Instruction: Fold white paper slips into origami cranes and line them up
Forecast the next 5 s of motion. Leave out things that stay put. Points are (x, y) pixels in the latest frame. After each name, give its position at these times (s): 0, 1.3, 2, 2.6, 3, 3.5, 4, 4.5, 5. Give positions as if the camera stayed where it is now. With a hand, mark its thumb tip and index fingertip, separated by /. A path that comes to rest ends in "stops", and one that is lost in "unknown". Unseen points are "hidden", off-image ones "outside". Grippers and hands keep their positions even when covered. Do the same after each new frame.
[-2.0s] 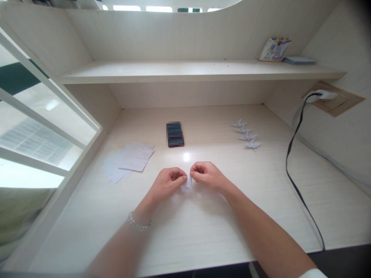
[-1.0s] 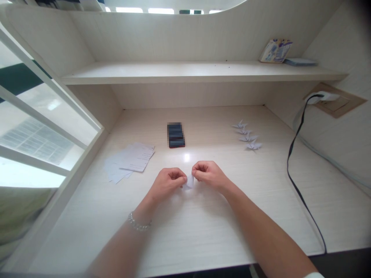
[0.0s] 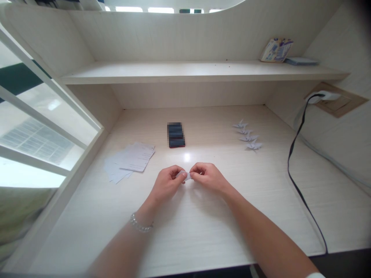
partly folded white origami paper: (187, 176) (189, 170) (187, 167) (188, 170) (189, 171) (187, 173) (186, 171) (188, 173) (188, 174)
left hand: (187, 173)/(187, 177) (187, 174)/(189, 169) (183, 168)/(186, 170) (188, 171)/(188, 172) (187, 170)/(189, 170) (188, 170)/(188, 170) (185, 170)/(183, 167) (188, 172)/(188, 167) (186, 169)/(188, 168)
right hand: (194, 175)/(192, 178) (195, 164)/(195, 161) (194, 164)/(190, 163) (194, 166)/(192, 168) (194, 167)/(189, 169) (192, 168)/(188, 167) (190, 168)/(190, 168) (194, 168)/(189, 168) (195, 170)/(187, 170)

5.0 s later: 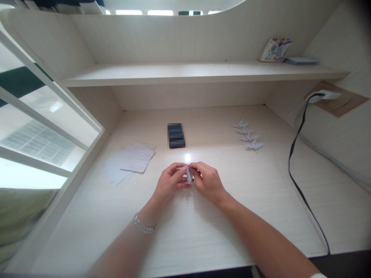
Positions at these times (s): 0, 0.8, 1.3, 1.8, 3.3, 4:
partly folded white origami paper: (188, 175) (188, 175) (188, 182) (183, 174) (184, 175) (185, 169)
left hand: (186, 169)/(188, 168) (185, 171)/(187, 169) (190, 182)/(193, 171) (184, 171)/(184, 174) (183, 176)/(186, 172) (181, 171)/(183, 163)
right hand: (195, 171)/(187, 170) (194, 169)/(188, 167) (190, 174)/(185, 173) (188, 173)/(184, 168) (189, 178)/(181, 170) (190, 172)/(185, 163)

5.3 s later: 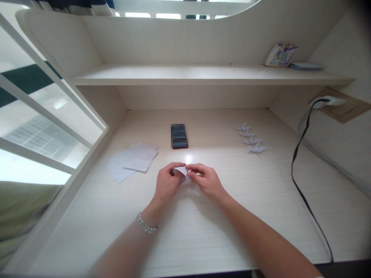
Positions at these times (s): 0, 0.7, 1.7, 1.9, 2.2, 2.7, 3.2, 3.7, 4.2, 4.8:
partly folded white origami paper: (183, 172) (185, 173) (185, 175) (186, 175) (187, 175) (188, 175) (188, 175) (188, 177) stops
left hand: (182, 174)/(184, 166) (188, 170)/(189, 168) (189, 173)/(189, 169) (188, 174)/(190, 169) (189, 172)/(193, 171) (191, 172)/(193, 168) (191, 173)/(192, 168) (192, 176)/(194, 178) (191, 180)/(194, 183) (192, 181)/(195, 184)
right hand: (189, 174)/(186, 169) (191, 172)/(187, 168) (191, 177)/(187, 170) (190, 178)/(188, 171) (190, 178)/(188, 171) (193, 174)/(190, 170) (192, 173)/(191, 170) (192, 173)/(188, 171) (193, 170)/(190, 170) (195, 168)/(191, 169)

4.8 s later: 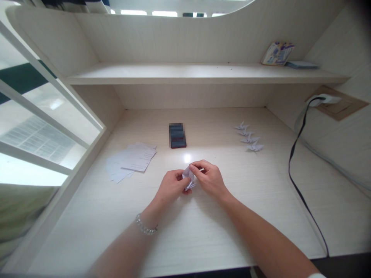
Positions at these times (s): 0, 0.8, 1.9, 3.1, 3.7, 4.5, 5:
partly folded white origami paper: (189, 177) (185, 174) (186, 173) (187, 174) (187, 174) (190, 169) (189, 173)
left hand: (190, 180)/(193, 183) (189, 170)/(192, 168) (189, 174)/(188, 162) (189, 176)/(187, 169) (186, 175)/(188, 170) (184, 166)/(190, 167) (188, 173)/(192, 170)

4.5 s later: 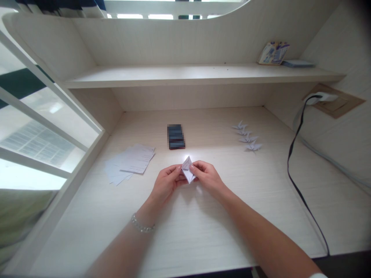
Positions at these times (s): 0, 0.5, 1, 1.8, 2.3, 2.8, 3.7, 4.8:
partly folded white origami paper: (188, 170) (188, 174) (188, 175) (190, 174) (189, 173) (186, 174) (186, 176) (189, 185)
left hand: (182, 167)/(189, 168) (186, 174)/(191, 171) (185, 170)/(189, 171) (186, 172)/(189, 171) (186, 172)/(187, 169) (185, 173)/(186, 169) (185, 172)/(185, 171) (191, 180)/(191, 185)

